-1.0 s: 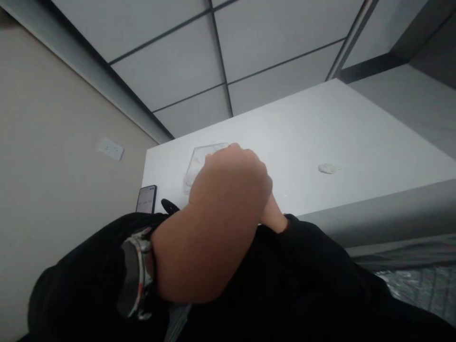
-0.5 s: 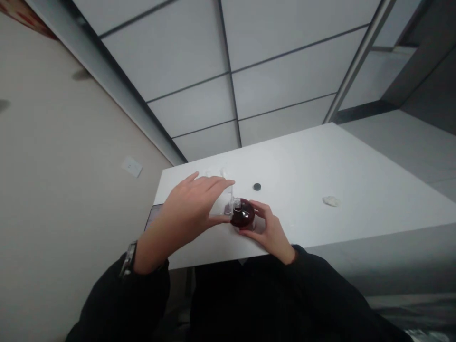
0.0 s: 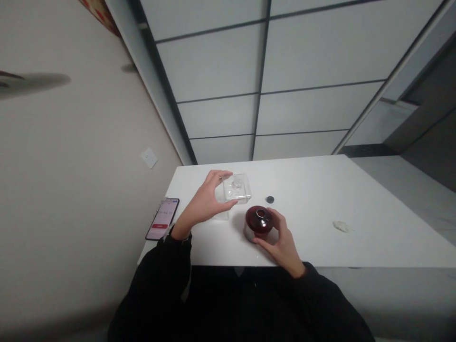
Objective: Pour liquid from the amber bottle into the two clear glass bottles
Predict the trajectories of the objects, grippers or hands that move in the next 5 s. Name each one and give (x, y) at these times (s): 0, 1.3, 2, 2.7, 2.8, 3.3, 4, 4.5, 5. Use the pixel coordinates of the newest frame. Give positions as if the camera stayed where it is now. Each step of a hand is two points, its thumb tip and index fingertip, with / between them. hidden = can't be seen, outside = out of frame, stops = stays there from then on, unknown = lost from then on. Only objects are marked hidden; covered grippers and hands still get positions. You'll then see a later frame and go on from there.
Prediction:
amber bottle: (259, 223) (309, 216) (296, 218) (282, 221) (284, 222) (289, 220) (293, 219) stops
clear square glass bottle: (237, 188) (227, 225) (256, 232) stops
left hand: (236, 200)/(234, 175) (233, 233)/(227, 210) (256, 246)/(250, 218) (259, 248)/(251, 220) stops
right hand: (251, 237)/(266, 208) (297, 224)/(315, 203) (285, 232)/(300, 203) (282, 228)/(282, 207) (282, 227)/(282, 207) (286, 226)/(281, 208) (289, 226)/(279, 209) stops

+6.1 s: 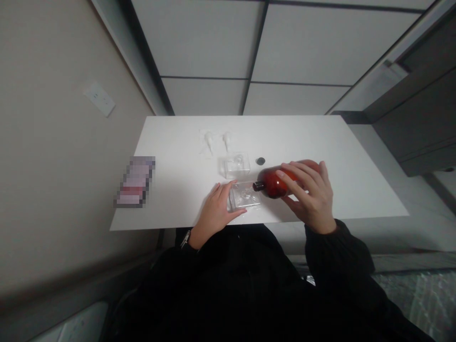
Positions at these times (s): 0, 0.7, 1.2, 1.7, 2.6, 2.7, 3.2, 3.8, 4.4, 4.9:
amber bottle: (290, 179) (295, 178) (297, 176) (300, 174) (303, 172) (303, 173) (304, 172) (305, 171) (307, 170) (303, 173)
right hand: (283, 186)/(278, 170) (285, 184)/(281, 169) (287, 183)/(284, 169) (291, 182)/(283, 167) (294, 180)/(285, 167) (294, 179)/(284, 166) (293, 180)/(283, 167) (295, 179)/(284, 166) (294, 178)/(284, 166) (291, 180)/(284, 167)

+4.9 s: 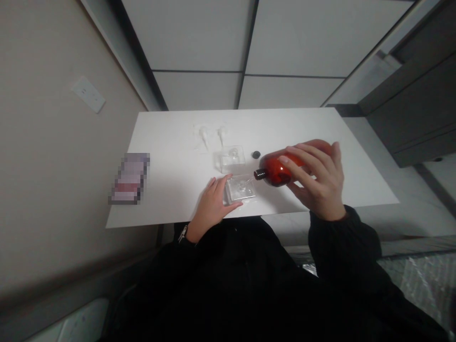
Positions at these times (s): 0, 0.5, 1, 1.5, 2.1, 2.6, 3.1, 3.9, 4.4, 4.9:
amber bottle: (297, 164) (301, 145) (301, 180) (296, 185) (278, 174) (286, 167) stops
clear square glass bottle: (240, 188) (239, 189) (200, 178) (199, 177) stops
clear square glass bottle: (229, 159) (229, 159) (229, 159) (232, 159) (243, 183) stops
left hand: (241, 202)/(233, 176) (240, 202)/(233, 174) (203, 188)/(194, 167) (232, 170)/(233, 139) (243, 195)/(235, 167) stops
right hand: (286, 172)/(277, 158) (281, 167)/(316, 116) (278, 191)/(315, 164) (275, 195)/(310, 170) (273, 181)/(287, 158) (280, 175)/(277, 157) (279, 174)/(271, 159) stops

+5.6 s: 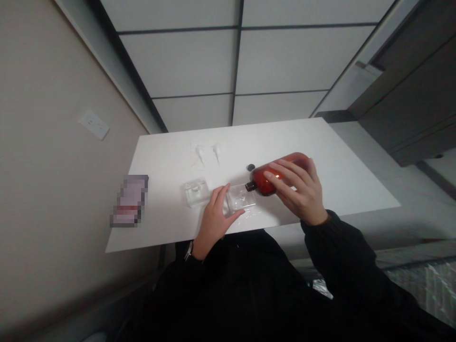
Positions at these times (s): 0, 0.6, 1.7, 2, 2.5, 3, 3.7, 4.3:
amber bottle: (282, 174) (284, 172) (287, 170) stops

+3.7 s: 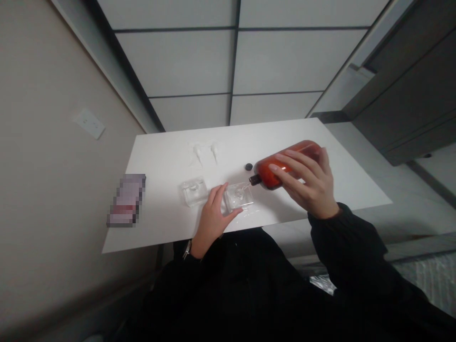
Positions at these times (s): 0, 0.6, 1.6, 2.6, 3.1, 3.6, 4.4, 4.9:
right hand: (283, 174)/(268, 166) (282, 174)/(272, 167) (280, 175)/(265, 169) (281, 173)/(267, 168) (283, 171)/(270, 166) (283, 171)/(265, 167) (282, 171)/(260, 171) (282, 172)/(261, 173)

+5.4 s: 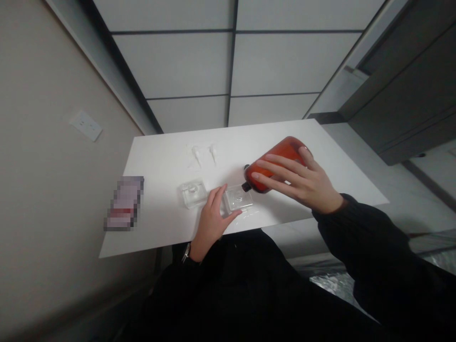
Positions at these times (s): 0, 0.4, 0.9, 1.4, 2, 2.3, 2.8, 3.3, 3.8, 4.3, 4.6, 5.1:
amber bottle: (278, 164) (277, 164) (275, 166) (273, 167) (269, 170) (266, 168) (262, 168) (256, 169) (267, 188) (266, 173) stops
clear square glass bottle: (192, 193) (192, 193) (192, 193) (192, 193) (192, 193) (192, 193) (192, 193) (192, 193) (192, 193) (193, 187) (196, 181) (198, 182)
left hand: (239, 209)/(228, 184) (239, 209)/(228, 185) (239, 209)/(228, 185) (240, 208)/(229, 184) (240, 209)/(228, 185) (239, 208)/(228, 185) (239, 208)/(227, 184) (237, 205)/(230, 187) (227, 208)/(209, 181) (199, 197)/(186, 163) (201, 191)/(189, 158) (204, 196)/(195, 172)
right hand: (279, 173)/(251, 178) (278, 174)/(250, 179) (277, 175)/(253, 179) (274, 177)/(253, 178) (268, 181)/(248, 182) (266, 181)/(241, 183) (258, 185)/(231, 192) (251, 184)/(234, 185) (267, 192)/(257, 176) (258, 182)/(273, 158) (259, 180)/(284, 155) (231, 208)/(231, 177)

